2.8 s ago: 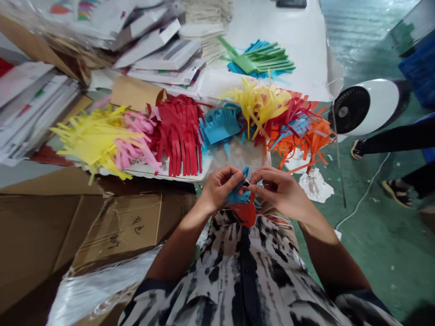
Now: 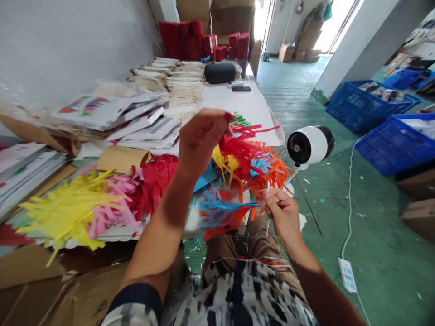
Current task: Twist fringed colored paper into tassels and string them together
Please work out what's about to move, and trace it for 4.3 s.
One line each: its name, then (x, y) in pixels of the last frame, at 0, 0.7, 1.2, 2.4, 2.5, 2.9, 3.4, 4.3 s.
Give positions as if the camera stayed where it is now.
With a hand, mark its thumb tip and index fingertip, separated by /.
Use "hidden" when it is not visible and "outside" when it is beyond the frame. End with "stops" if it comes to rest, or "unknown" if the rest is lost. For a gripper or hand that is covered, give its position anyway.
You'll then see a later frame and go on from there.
string of blue and orange paper tassels: (224, 212) (224, 220) (224, 219) (226, 221) (227, 220) (226, 221) stops
red paper tassel: (239, 149) (225, 199) (223, 202) (224, 203) (224, 202) (224, 202) (218, 205) (219, 205)
left hand: (229, 124)/(233, 124) (228, 189)/(227, 192) (225, 192)/(225, 191) (223, 194)/(222, 193) (222, 194)/(222, 194) (224, 197)/(222, 199) (216, 188)/(217, 196) (218, 189)/(217, 197)
right hand: (264, 192)/(260, 198) (231, 189)/(231, 187) (229, 189)/(230, 188) (229, 194)/(227, 196) (229, 193)/(227, 195) (228, 191)/(228, 194) (225, 196)/(225, 199) (224, 194)/(224, 200)

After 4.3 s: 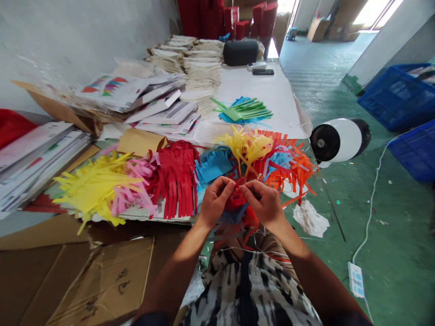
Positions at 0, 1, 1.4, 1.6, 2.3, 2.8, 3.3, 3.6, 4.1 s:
string of blue and orange paper tassels: (241, 218) (246, 210) (256, 208) (247, 214) (249, 214) (249, 217) (248, 219) (247, 220) (253, 212)
red paper tassel: (236, 198) (242, 189) (248, 193) (240, 193) (241, 193) (239, 190) (238, 192) (236, 195) (221, 191)
pink paper tassel: hidden hidden hidden hidden hidden (257, 137) (232, 101) (247, 168) (258, 177)
left hand: (236, 182)/(233, 189) (250, 190)/(249, 179) (255, 194)/(244, 199) (245, 168)/(241, 170) (251, 155)/(256, 155) (258, 139)/(256, 140) (207, 83)/(197, 88) (248, 148)/(249, 145) (263, 178)/(262, 181)
right hand: (242, 188)/(241, 193) (256, 179)/(256, 182) (284, 176)/(279, 181) (282, 177)/(278, 182) (280, 179)/(277, 187) (279, 180)/(277, 189) (280, 181)/(277, 191) (274, 181)/(271, 188) (267, 176)/(265, 177)

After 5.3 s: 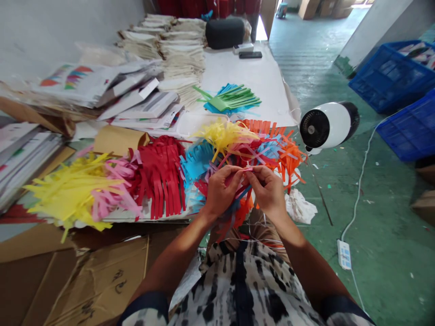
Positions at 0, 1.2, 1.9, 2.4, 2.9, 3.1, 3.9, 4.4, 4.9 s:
string of blue and orange paper tassels: (239, 208) (236, 212) (239, 210) (246, 207) (234, 216) (234, 216) (233, 219) (238, 215) (244, 211)
red paper tassel: (203, 187) (223, 205) hidden hidden (222, 206) (222, 207) (224, 210) (226, 208) hidden
pink paper tassel: (241, 174) (235, 185) (236, 184) (239, 187) (215, 192) (215, 193) (211, 195) (194, 199) (200, 195)
yellow paper tassel: (224, 135) (224, 135) (224, 135) (224, 135) (224, 135) (224, 135) (107, 57) (238, 166) (221, 174)
left hand: (243, 172)/(245, 172) (240, 166)/(236, 167) (246, 177)/(244, 178) (253, 195)/(249, 186) (225, 167)/(217, 175) (218, 155)/(213, 149) (30, 62)/(27, 69) (234, 167)/(242, 158) (250, 177)/(252, 165)
right hand: (245, 172)/(245, 173) (241, 173)/(242, 178) (246, 176)/(244, 171) (256, 169)/(252, 173) (261, 169)/(256, 174) (258, 169)/(253, 174) (257, 174)/(252, 178) (251, 175)/(251, 176) (252, 176)/(255, 172)

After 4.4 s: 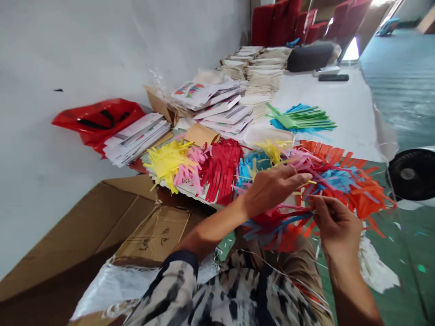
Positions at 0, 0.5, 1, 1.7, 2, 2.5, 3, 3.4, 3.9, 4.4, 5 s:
string of blue and orange paper tassels: (285, 231) (291, 230) (288, 231) (292, 229) (291, 230) (289, 230) (288, 229) (288, 230) (287, 231) (287, 232) (302, 232)
red paper tassel: (273, 218) hidden hidden hidden hidden hidden hidden (279, 220) (277, 220) (275, 222) (307, 218)
pink paper tassel: (246, 197) (250, 196) (253, 196) (254, 195) (252, 197) (251, 196) (252, 195) (253, 194) (252, 193) (252, 193) (267, 193)
yellow paper tassel: (304, 183) (276, 184) (298, 191) (301, 191) (299, 193) (299, 188) (300, 190) (301, 194) (300, 196) (302, 195) (315, 198)
left hand: (300, 182)/(311, 177) (311, 198)/(315, 187) (309, 197)/(312, 200) (310, 194)/(313, 195) (308, 196)/(310, 193) (307, 191)/(311, 189) (307, 193)/(310, 192) (313, 191)/(303, 191) (310, 187)/(302, 192) (308, 189)/(306, 192) (323, 216)/(311, 207)
right hand: (315, 197)/(311, 198) (314, 199)/(315, 196) (312, 195)/(308, 194) (314, 193)/(309, 192) (313, 193)/(308, 195) (313, 192)/(308, 192) (311, 193)/(307, 197) (313, 192)/(308, 196) (306, 193)/(302, 197) (305, 196)/(302, 198) (338, 191)/(331, 196)

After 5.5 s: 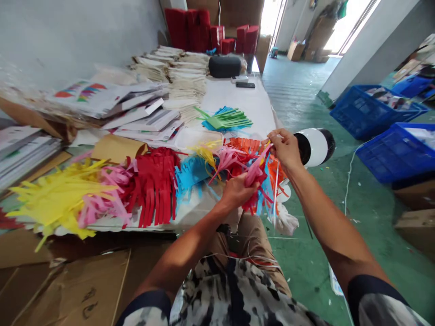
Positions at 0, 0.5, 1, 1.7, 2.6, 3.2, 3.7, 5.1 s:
red paper tassel: (253, 195) (249, 180) (245, 189) stops
pink paper tassel: (254, 173) (244, 171) (241, 178) stops
stack of green fringed paper: (224, 119) (224, 119) (216, 116) (114, 98) outside outside outside (24, 292)
left hand: (260, 185)/(255, 184) (250, 189)/(245, 185) (202, 203)/(207, 201) (71, 189)/(62, 164) (74, 269)/(97, 242) (96, 279)/(126, 252) (87, 272)/(115, 242) (85, 258)/(103, 232)
right hand: (269, 132)/(269, 138) (255, 140)/(256, 146) (214, 128)/(215, 125) (148, 80)/(169, 98) unknown

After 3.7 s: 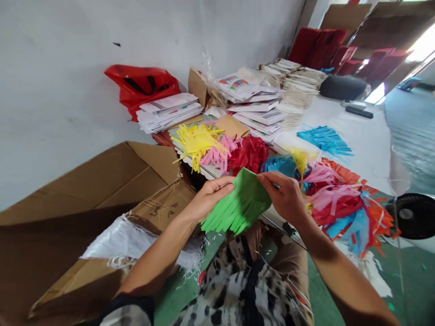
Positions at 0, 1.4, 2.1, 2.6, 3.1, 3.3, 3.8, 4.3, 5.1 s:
stack of green fringed paper: (239, 202) (252, 176) (248, 193) (278, 219) (293, 245) (284, 241) (264, 210) (254, 193) (218, 181)
left hand: (237, 188)/(242, 182) (242, 179)/(246, 172) (229, 185)/(230, 179) (257, 207)/(257, 204) (277, 229)/(281, 231) (274, 232)/(273, 229) (253, 198)/(261, 193) (241, 190)/(251, 176) (219, 176)/(220, 178)
right hand: (259, 177)/(255, 185) (240, 184)/(248, 182) (291, 221)/(290, 223) (373, 271)/(374, 283) (286, 234)/(294, 237) (284, 231)/(288, 235) (275, 202)/(273, 209) (267, 185)/(266, 192) (235, 172)/(236, 179)

